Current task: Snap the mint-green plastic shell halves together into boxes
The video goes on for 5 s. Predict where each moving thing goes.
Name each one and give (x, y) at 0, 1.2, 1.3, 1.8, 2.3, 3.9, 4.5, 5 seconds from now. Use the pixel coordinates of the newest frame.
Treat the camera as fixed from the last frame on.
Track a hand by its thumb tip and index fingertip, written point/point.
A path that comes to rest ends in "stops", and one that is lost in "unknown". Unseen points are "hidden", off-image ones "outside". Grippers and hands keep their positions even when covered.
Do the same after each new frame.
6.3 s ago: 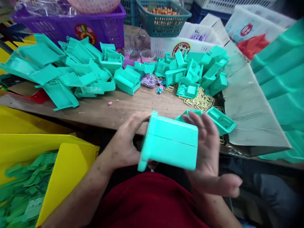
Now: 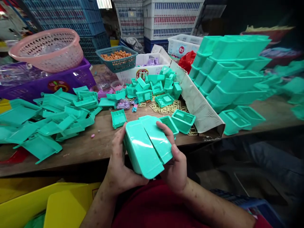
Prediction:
mint-green plain shell half: (141, 149) (130, 151) (130, 150) (129, 149) (130, 149) (134, 181) (136, 175) (149, 167)
mint-green shell half with rounded tab: (159, 138) (148, 143) (148, 143) (146, 143) (146, 142) (131, 151) (130, 150) (141, 145)
left hand: (154, 174)/(122, 127) (141, 195)/(118, 133) (139, 193)/(116, 131) (141, 185)/(117, 131) (142, 191)/(122, 133) (133, 227)/(124, 142) (102, 216)/(119, 136) (155, 209)/(125, 133)
right hand: (169, 142)/(153, 125) (156, 149)/(144, 132) (156, 148)/(143, 131) (152, 152)/(143, 131) (151, 152)/(142, 127) unknown

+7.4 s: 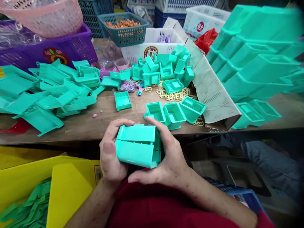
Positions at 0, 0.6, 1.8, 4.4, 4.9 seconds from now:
mint-green plain shell half: (136, 154) (138, 157) (147, 157) hidden (138, 168)
mint-green shell half with rounded tab: (138, 134) (139, 136) (146, 137) hidden (138, 140)
left hand: (112, 140)/(132, 127) (110, 151)/(133, 127) (149, 186)/(145, 126) unknown
right hand: (122, 182)/(145, 119) (128, 180)/(145, 128) (128, 172)/(142, 107) unknown

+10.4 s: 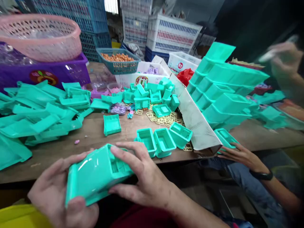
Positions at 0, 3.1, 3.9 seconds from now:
mint-green shell half with rounded tab: (161, 111) (148, 187) (139, 166)
right hand: (110, 190)/(113, 147) (141, 220)/(145, 148) (143, 182)/(132, 150)

